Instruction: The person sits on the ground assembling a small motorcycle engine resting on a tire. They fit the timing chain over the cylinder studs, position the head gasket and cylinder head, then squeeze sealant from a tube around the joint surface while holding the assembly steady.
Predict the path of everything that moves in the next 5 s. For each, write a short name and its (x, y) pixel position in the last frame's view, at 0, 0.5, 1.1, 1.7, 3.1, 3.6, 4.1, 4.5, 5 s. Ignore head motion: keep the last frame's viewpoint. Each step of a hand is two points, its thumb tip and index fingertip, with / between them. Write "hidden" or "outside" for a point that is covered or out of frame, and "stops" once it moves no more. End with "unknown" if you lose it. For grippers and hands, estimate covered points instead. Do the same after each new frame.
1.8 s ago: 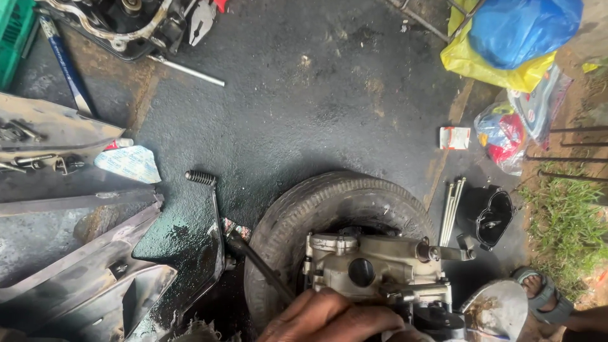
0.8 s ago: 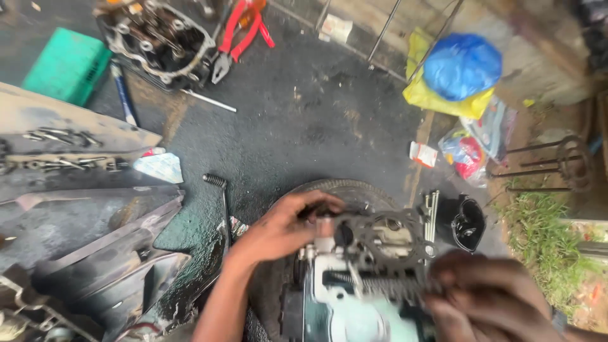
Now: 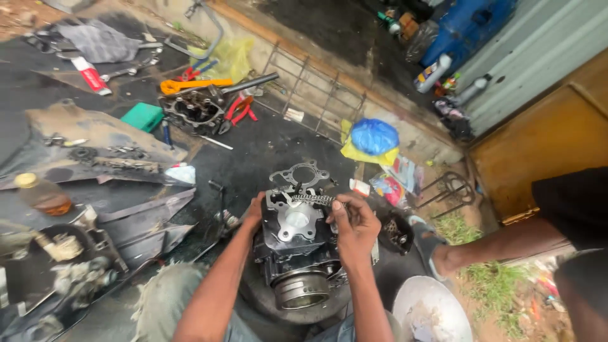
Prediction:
motorcycle engine block: (299, 242) (301, 249) (298, 245) (320, 265) (304, 235) (312, 227) (322, 227) (324, 240) (330, 255)
metal head gasket: (300, 177) (284, 185) (267, 186) (290, 191) (281, 203) (281, 202) (281, 203) (280, 216) (297, 266)
timing chain: (312, 199) (305, 214) (299, 208) (301, 214) hidden hidden hidden hidden hidden
black chain guide strip: hidden hidden (208, 244) hidden hidden (265, 228) (256, 215) (258, 222) (281, 280)
left hand: (275, 203)/(271, 195) (268, 217)/(257, 208) (250, 209)/(240, 218) (312, 222)/(307, 212) (321, 214)/(315, 205) (325, 210)/(317, 207) (329, 224)/(323, 207) (329, 239)/(323, 219) (358, 269)/(344, 244)
right hand: (334, 205)/(337, 198) (329, 216)/(328, 208) (322, 216)/(320, 204) (367, 241)/(368, 233) (324, 285)/(327, 288) (232, 278)/(236, 251) (197, 218)/(208, 184) (216, 236)/(239, 198) (243, 292)/(262, 252)

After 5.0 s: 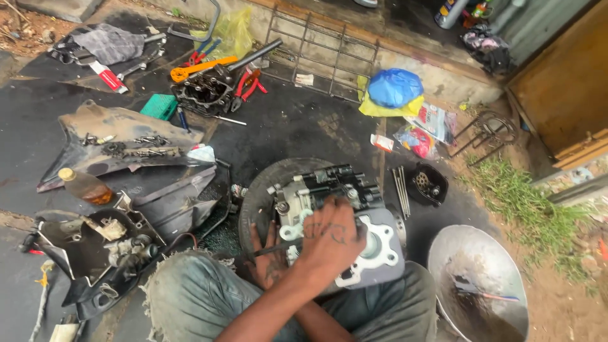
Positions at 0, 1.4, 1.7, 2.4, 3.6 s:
metal head gasket: (295, 234) (301, 324) outside outside hidden
timing chain: hidden (346, 304) (341, 305) (339, 282) (364, 272)
black chain guide strip: (275, 249) outside hidden hidden (320, 320)
left hand: (361, 232)/(344, 206) (353, 339)/(341, 337) unknown
right hand: (252, 264)/(266, 223) (354, 332)/(356, 322) outside/(357, 336) unknown

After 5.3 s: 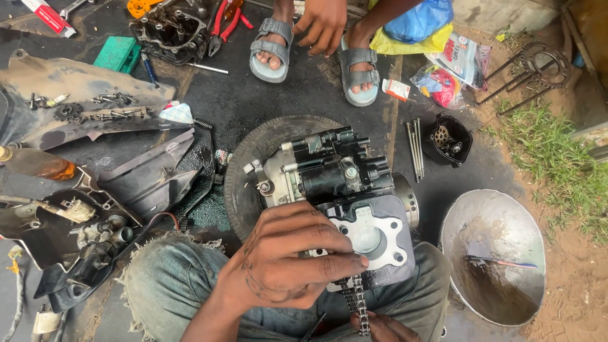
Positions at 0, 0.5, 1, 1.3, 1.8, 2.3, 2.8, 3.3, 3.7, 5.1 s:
timing chain: (359, 302) (360, 303) (375, 324) (370, 287) (368, 275) (346, 258) (311, 291) (328, 289) (335, 276) hidden
left hand: (339, 268)/(360, 264) (342, 277)/(359, 273) (354, 308)/(370, 296) (343, 294)/(354, 246) (334, 307)/(336, 263) (342, 321)/(344, 251) (270, 329)/(298, 281) (311, 336)/(321, 282) (333, 313)/(335, 258) unknown

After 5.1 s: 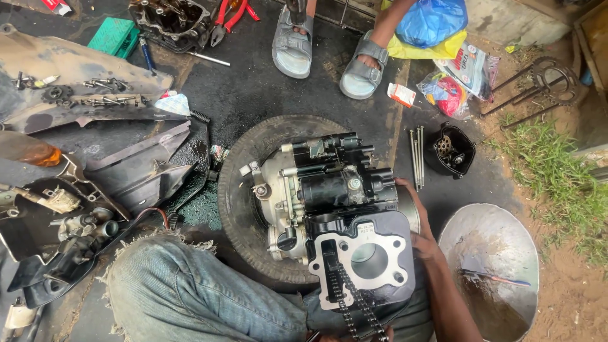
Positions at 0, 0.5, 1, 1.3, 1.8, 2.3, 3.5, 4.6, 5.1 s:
timing chain: hidden hidden (364, 300) (367, 301) (356, 298) (354, 297) (349, 290) hidden hidden
right hand: (411, 234)/(397, 180) (410, 215)/(392, 191) (409, 203)/(400, 194) (414, 244)/(402, 177) (416, 212)/(408, 192) (419, 205)/(412, 184) (412, 225)/(397, 178) (452, 211)/(400, 178) (441, 213)/(398, 179)

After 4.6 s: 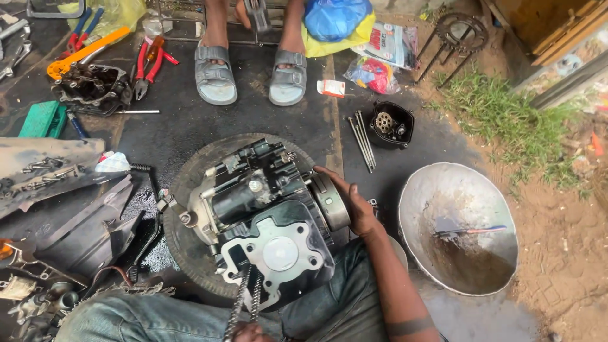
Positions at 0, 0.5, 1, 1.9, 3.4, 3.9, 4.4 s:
timing chain: hidden hidden (214, 305) (233, 300) hidden (274, 308) (286, 284)
right hand: (355, 185)/(317, 169) (350, 189)/(318, 170) (336, 217)/(317, 172) (333, 229)/(312, 172) (366, 198)/(347, 174) (282, 308)/(274, 301) (236, 258)/(229, 247)

